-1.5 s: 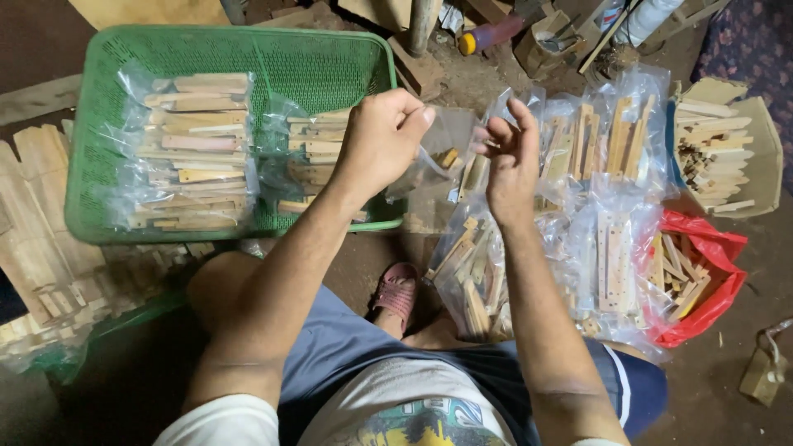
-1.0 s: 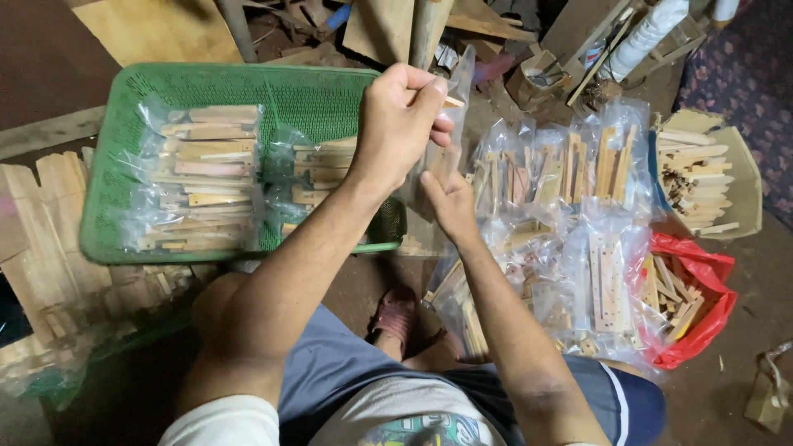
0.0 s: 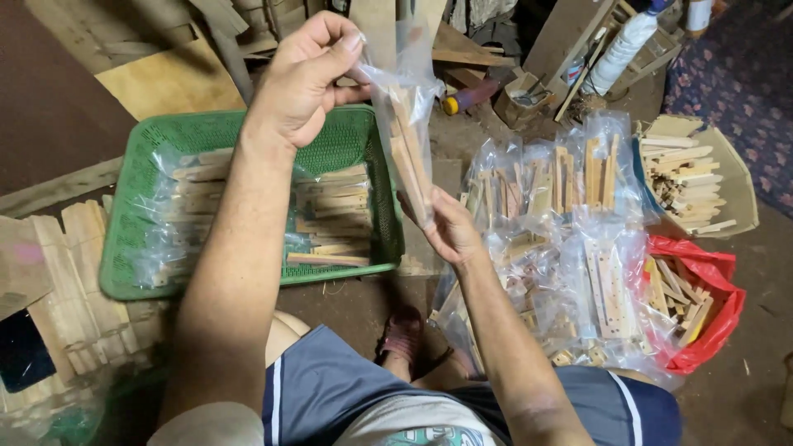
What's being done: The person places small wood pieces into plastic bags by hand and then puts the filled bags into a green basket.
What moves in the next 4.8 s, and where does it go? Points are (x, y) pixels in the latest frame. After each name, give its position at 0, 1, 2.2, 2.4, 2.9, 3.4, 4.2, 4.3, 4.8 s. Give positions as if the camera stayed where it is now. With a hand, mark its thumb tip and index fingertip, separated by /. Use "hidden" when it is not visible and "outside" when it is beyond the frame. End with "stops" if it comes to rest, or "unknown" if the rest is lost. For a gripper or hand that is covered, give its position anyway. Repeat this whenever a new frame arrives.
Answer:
clear plastic bag of wood pieces: (409, 136) (409, 158) (532, 248) (544, 257) (549, 246) (549, 243) (603, 240) (625, 235) (639, 239)
flat wooden stick with holes: hidden hidden hidden hidden (684, 326) (655, 260) hidden hidden hidden
left hand: (354, 43)/(354, 41) (399, 125)/(404, 132) (526, 228)/(516, 235) (537, 234)/(534, 235) (543, 232)/(545, 233) (543, 222)/(544, 226) (611, 212)/(613, 212) (633, 203)/(637, 205) (640, 220)/(641, 223)
right hand: (433, 194)/(416, 182) (481, 161)/(469, 149) (564, 245)/(571, 228) (663, 255)/(661, 253) (676, 316)/(683, 317) (725, 296)/(721, 291) (701, 270)/(693, 271) (722, 300)/(716, 298) (655, 323)/(657, 326)

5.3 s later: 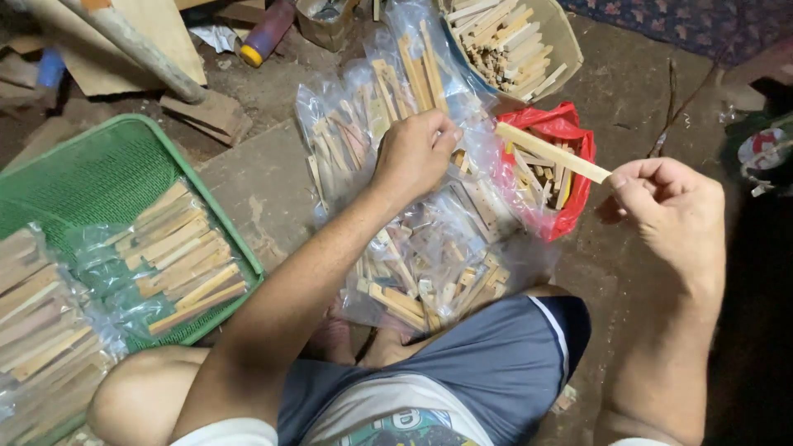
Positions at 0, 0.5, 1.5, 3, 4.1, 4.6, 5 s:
clear plastic bag of wood pieces: (461, 164) (451, 163) (268, 144) (327, 188) (416, 119) (417, 126) (410, 134)
pale wooden stick: hidden hidden hidden hidden (549, 75) (551, 79) (556, 52)
left hand: (452, 137)/(450, 145) (443, 139)/(449, 138) (295, 241)/(281, 206) (285, 190)/(269, 146) (406, 100)/(405, 113) (402, 90)/(408, 107) (395, 90)/(401, 105)
right hand: (622, 183)/(618, 182) (469, 141)/(473, 128) (261, 206)/(263, 172) (331, 137)/(333, 136) (520, 89)/(549, 90) (557, 84)/(556, 93) (550, 79)/(561, 79)

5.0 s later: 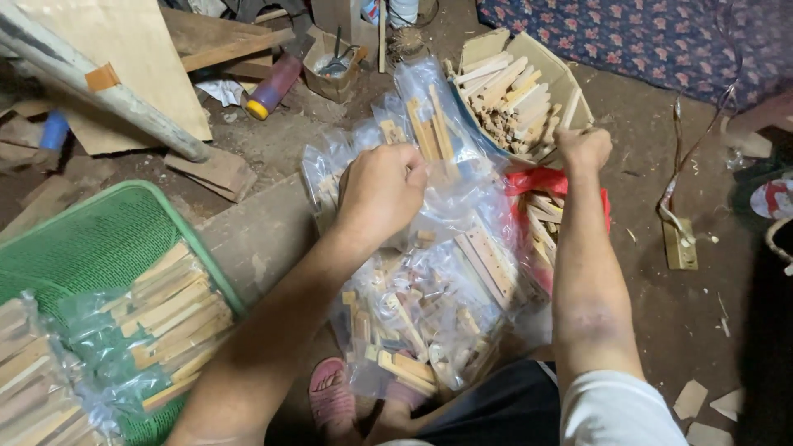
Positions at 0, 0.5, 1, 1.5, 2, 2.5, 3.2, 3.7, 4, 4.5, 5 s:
clear plastic bag of wood pieces: (431, 213) (427, 222) (432, 210) (437, 204) (433, 203) (433, 200) (424, 210) (346, 222) (278, 202) (235, 267) (113, 279)
pale wooden stick: (570, 111) (469, 194) hidden hidden hidden hidden hidden hidden hidden hidden hidden
pale wooden stick: hidden hidden hidden (533, 102) (547, 92) (438, 191) hidden hidden hidden hidden hidden
left hand: (417, 171)/(423, 184) (428, 162)/(424, 179) (428, 165)/(429, 172) (432, 161)/(438, 167) (430, 149)/(426, 163) (435, 155)/(434, 167) (429, 159)/(423, 175) (338, 312)/(348, 283) (288, 307)/(302, 295) (206, 284)/(170, 253) outside
right hand: (565, 136)/(576, 136) (510, 202)/(512, 191) (585, 66)/(588, 72) (506, 112)/(527, 95) (603, 85)/(586, 81) (443, 196)/(436, 184) (464, 158)/(452, 171) (330, 168)/(344, 204) (257, 323)/(239, 199) (244, 333)/(231, 287) (167, 255)/(176, 259)

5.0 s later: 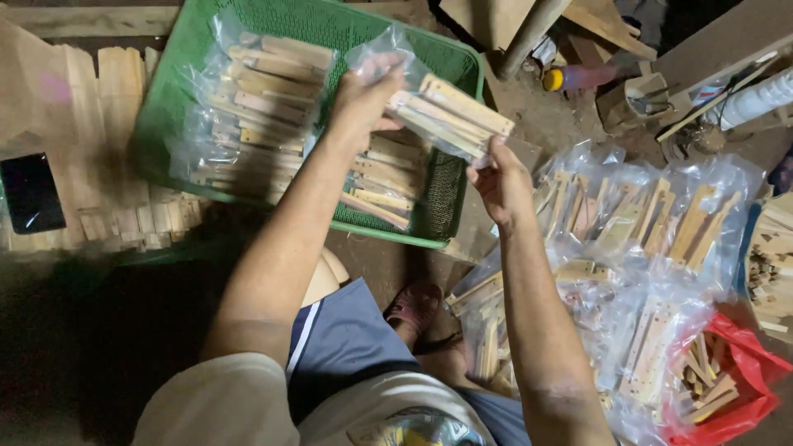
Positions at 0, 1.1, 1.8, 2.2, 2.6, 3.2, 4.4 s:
clear plastic bag of wood pieces: (444, 114) (401, 137) stops
clear plastic bag of wood pieces: (617, 425) (617, 425) (617, 425) (617, 425) outside outside (629, 287)
left hand: (405, 66)/(396, 56) (422, 81)/(418, 77) (586, 286)/(581, 287) (620, 328)/(614, 328) (633, 360)/(627, 359) outside (603, 261)/(594, 257)
right hand: (495, 134)/(487, 141) (472, 121)/(494, 107) (725, 443)/(730, 439) outside outside outside (634, 287)/(660, 279)

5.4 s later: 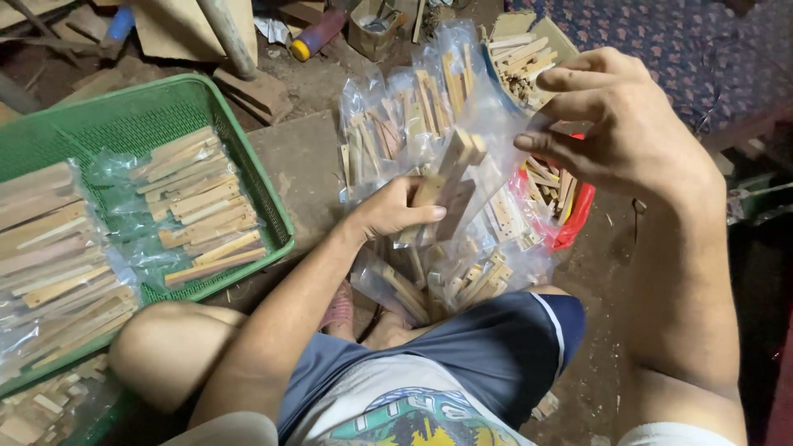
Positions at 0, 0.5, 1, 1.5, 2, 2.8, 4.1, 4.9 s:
clear plastic bag of wood pieces: (456, 180) (443, 193) (456, 206) (469, 212) (534, 186) (544, 177) (596, 155) (554, 167)
flat wooden stick with holes: hidden hidden hidden hidden (571, 206) (651, 169) hidden hidden
flat wooden stick: hidden hidden hidden hidden hidden hidden (574, 215) (556, 153)
left hand: (438, 215)/(437, 201) (429, 146)/(440, 160) (442, 186)/(436, 186) (468, 170)/(465, 173) (509, 156)/(507, 162) (528, 146)/(522, 157) (561, 133)/(555, 143) (547, 133)/(543, 144)
right hand: (531, 152)/(551, 130) (473, 187)/(485, 182) (481, 210)/(495, 205) (498, 215)/(505, 212) (562, 218)/(568, 219) (720, 181)/(720, 175) (568, 235)/(574, 244) (562, 165)/(569, 147)

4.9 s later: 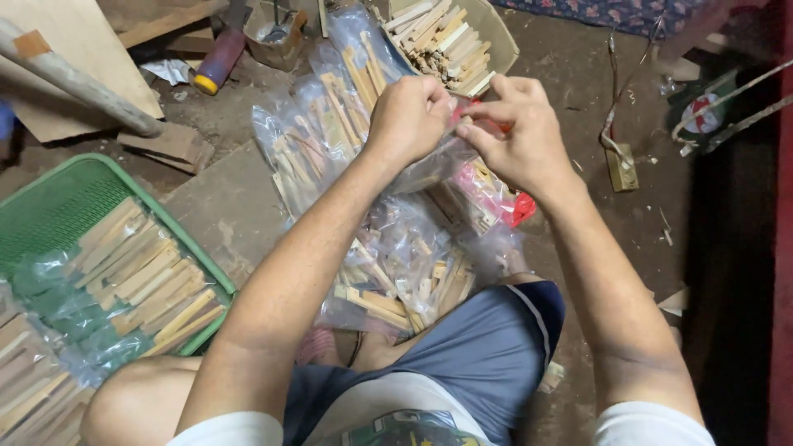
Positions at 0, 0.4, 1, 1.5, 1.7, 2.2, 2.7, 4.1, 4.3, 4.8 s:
clear plastic bag of wood pieces: (434, 155) (416, 129) (398, 66) (393, 64) (397, 70) (394, 92) (406, 66) (393, 85) (392, 89) (367, 98)
pale wooden stick: hidden hidden (472, 57) (470, 38) (483, 9) (402, 63) hidden hidden hidden hidden
pale wooden stick: hidden hidden hidden hidden hidden hidden (464, 59) (409, 43) (407, 58) hidden
left hand: (442, 104)/(443, 116) (413, 68)/(415, 81) (387, 29)/(391, 30) (382, 31)/(387, 33) (386, 31)/(391, 34) (394, 41)/(399, 44) (403, 19)/(408, 22) (402, 26)/(407, 31) (402, 31)/(408, 32) outside/(375, 9)
right hand: (466, 136)/(467, 114) (521, 58)/(516, 57) (458, 72)/(462, 72) (475, 60)/(479, 63) (520, 9)/(523, 12) (406, 72)/(404, 64) (462, 65)/(472, 58) (414, 48)/(414, 35) (408, 70)/(396, 55) (393, 55)/(397, 63)

